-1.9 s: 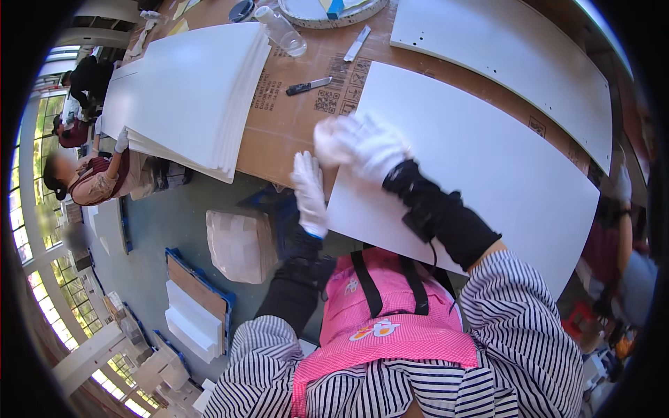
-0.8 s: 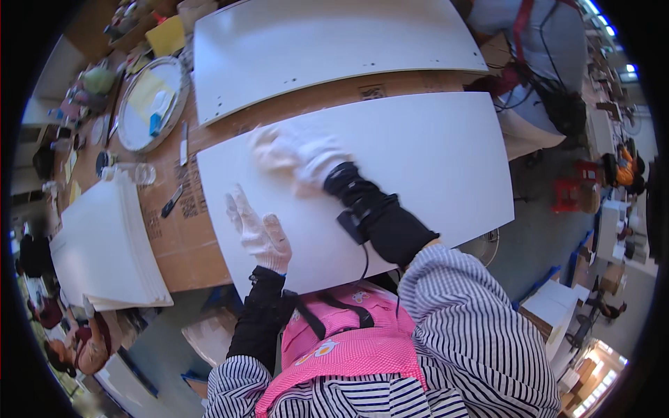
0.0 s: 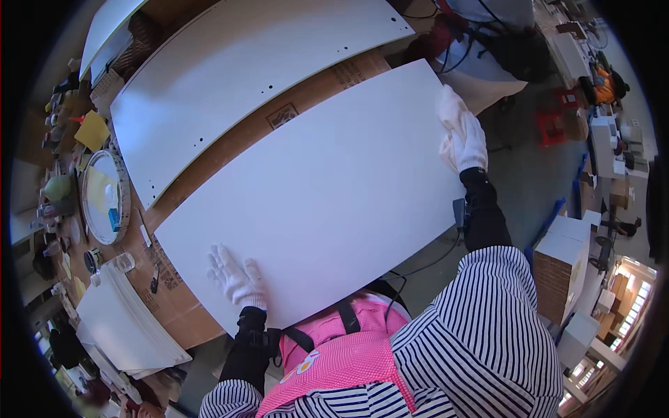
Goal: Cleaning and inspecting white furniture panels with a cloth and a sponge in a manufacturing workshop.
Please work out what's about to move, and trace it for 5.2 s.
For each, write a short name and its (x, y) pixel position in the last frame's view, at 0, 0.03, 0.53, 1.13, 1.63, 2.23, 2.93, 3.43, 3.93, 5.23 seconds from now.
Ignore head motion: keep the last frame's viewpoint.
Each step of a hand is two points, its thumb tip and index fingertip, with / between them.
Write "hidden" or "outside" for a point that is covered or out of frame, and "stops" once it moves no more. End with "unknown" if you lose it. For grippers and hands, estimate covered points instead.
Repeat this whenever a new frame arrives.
white cleaning cloth: (450, 117) (459, 123) (268, 217) (473, 167) (513, 189) (307, 275) (464, 142) (288, 294) (235, 344) (254, 321)
left hand: (248, 261)/(220, 246) (248, 260)/(220, 245) (234, 254)/(218, 240) (234, 253)/(216, 240) (233, 258)/(216, 245) (241, 255)/(219, 239) (243, 259)/(222, 243) (249, 254)/(226, 239) (270, 308)/(264, 294) (238, 306)/(218, 305)
right hand: (449, 128)/(463, 108) (456, 136)/(471, 118) (292, 245)/(276, 211) (470, 176)/(486, 167) (510, 194)/(518, 186) (332, 279)/(324, 266) (458, 156)/(472, 144) (314, 300)/(300, 290) (256, 310)/(237, 316) (277, 309)/(255, 312)

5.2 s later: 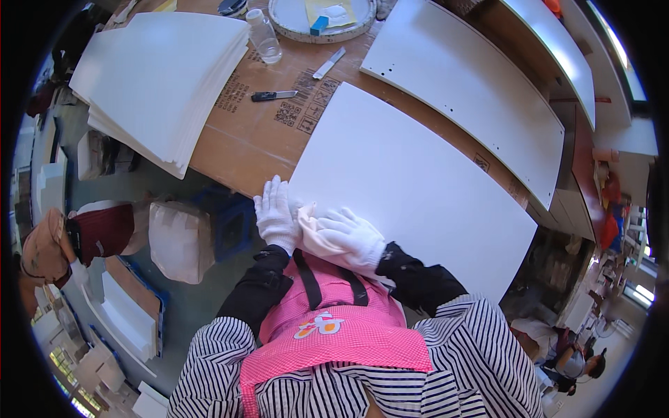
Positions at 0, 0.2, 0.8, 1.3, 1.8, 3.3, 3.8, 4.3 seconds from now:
white cleaning cloth: (314, 232) (412, 214) (349, 108) (271, 210) (514, 237) (581, 272) (533, 321) (453, 334)
white furniture panel: (418, 199) (418, 199) (418, 199) (418, 199) (384, 208) (465, 166) (409, 231) (383, 219)
left hand: (297, 203)/(283, 181) (297, 205)/(280, 182) (303, 201)/(287, 178) (226, 176)/(231, 170) (273, 163)/(260, 145) (222, 33)/(188, 51) (189, 159)/(218, 146) (231, 175)/(239, 181)
right hand: (346, 246)/(329, 228) (430, 230)/(432, 213) (358, 129)/(363, 104) (301, 227)/(285, 209) (503, 240)/(516, 242) (583, 266)/(589, 265) (526, 306)/(535, 307) (480, 341)/(481, 339)

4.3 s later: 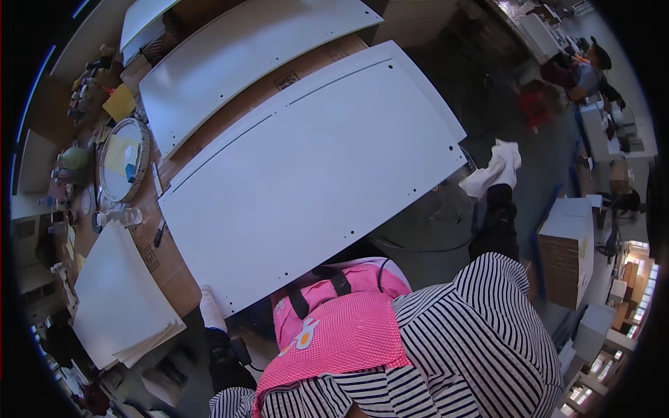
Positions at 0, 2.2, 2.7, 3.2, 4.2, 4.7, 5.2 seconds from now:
white cleaning cloth: (483, 178) (387, 63) (361, 120) (280, 196) (229, 142) (173, 230) (278, 224)
white furniture panel: (314, 183) (318, 170) stops
left hand: (206, 281)/(218, 278) (202, 293)/(213, 293) (267, 203)/(273, 195) (289, 205)/(293, 198) (223, 286)/(223, 282) (209, 288)/(233, 284) (207, 289)/(228, 287)
right hand: (508, 153)/(508, 151) (387, 71)/(399, 55) (362, 156)/(369, 122) (287, 218)/(270, 189) (232, 164)/(228, 132) (194, 238)/(172, 223) (311, 230)/(282, 215)

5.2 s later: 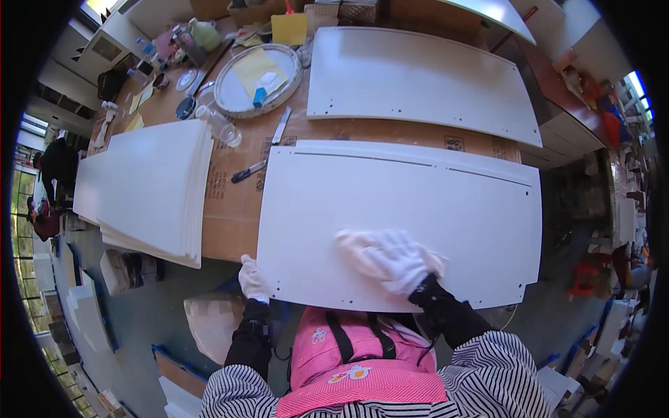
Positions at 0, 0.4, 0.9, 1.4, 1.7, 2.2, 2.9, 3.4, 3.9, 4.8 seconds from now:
white cleaning cloth: (366, 254) (534, 270) (549, 260) (544, 145) (543, 150) (523, 177) (305, 143) (304, 301) (448, 159) (527, 193)
white furniture panel: (408, 228) (406, 230) (440, 171) (440, 86) (447, 88) (433, 76) stops
left hand: (243, 255)/(263, 266) (244, 250)/(257, 260) (237, 182)/(240, 182) (275, 85)/(274, 88) (284, 79)/(272, 84) (290, 92)/(283, 94) (298, 255)/(275, 239) (234, 261)/(228, 245) (314, 226)/(295, 207) (316, 219)/(297, 200)
right hand: (388, 277)/(377, 250) (525, 278)/(536, 280) (564, 232)/(563, 228) (547, 124)/(550, 133) (546, 124)/(550, 127) (523, 174)/(536, 163) (309, 160)/(307, 132) (323, 303)/(300, 294) (440, 185)/(444, 154) (528, 208)/(541, 197)

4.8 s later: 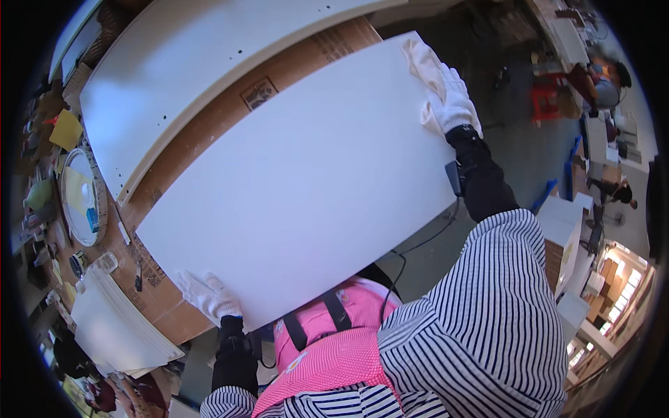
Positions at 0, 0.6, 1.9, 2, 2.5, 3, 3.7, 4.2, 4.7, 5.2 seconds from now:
white cleaning cloth: (423, 73) (263, 300) (338, 140) (438, 101) (525, 213) (289, 180) (195, 179) (197, 286) (224, 207) (205, 268)
left hand: (207, 275)/(182, 271) (206, 268)/(182, 264) (207, 268)/(183, 264) (207, 270)/(183, 266) (212, 266)/(186, 261) (207, 276)/(182, 273) (223, 264)/(194, 260) (269, 334)/(267, 327) (205, 330)/(205, 322) (209, 274)/(181, 258)
right hand: (435, 92)/(447, 70) (284, 308)/(259, 299) (357, 178)/(352, 152) (443, 126)/(458, 113) (516, 180)/(516, 180) (298, 182)/(293, 168) (216, 195)/(196, 169) (215, 299)/(198, 297) (245, 217)/(229, 206) (98, 222)/(101, 215)

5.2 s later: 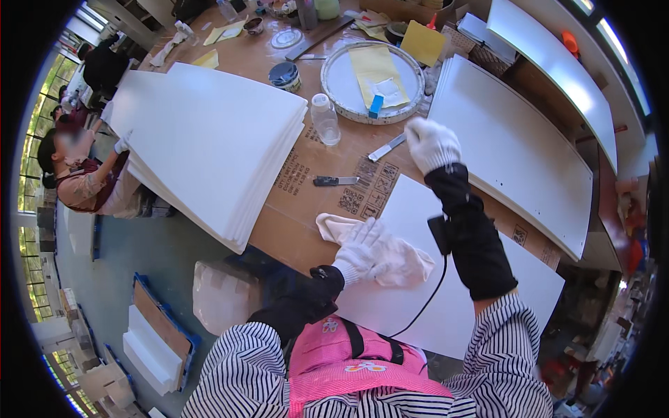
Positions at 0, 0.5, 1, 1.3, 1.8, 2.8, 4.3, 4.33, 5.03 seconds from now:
white cleaning cloth: (387, 256) (381, 248) (380, 243) (380, 243) (380, 243) (380, 243) (380, 243) (380, 243) hidden
blue sponge block: (375, 106) (412, 95) (432, 87) (421, 90) (416, 91) (424, 93) (501, 402) (504, 399) (522, 373)
left hand: (389, 265)/(388, 231) (391, 249)/(393, 217) (405, 127)/(388, 99) (400, 136)/(389, 106) (400, 136)/(389, 106) (400, 133)/(389, 105) (511, 299)/(525, 281) (517, 296)/(531, 278) (526, 297)/(538, 283)
right hand: (412, 132)/(415, 134) (414, 96)/(410, 96) (430, 87)/(432, 88) (418, 94)/(423, 90) (413, 96)/(421, 92) (422, 98)/(431, 96) (500, 404)/(503, 398) (503, 401)/(507, 396) (519, 375)/(524, 369)

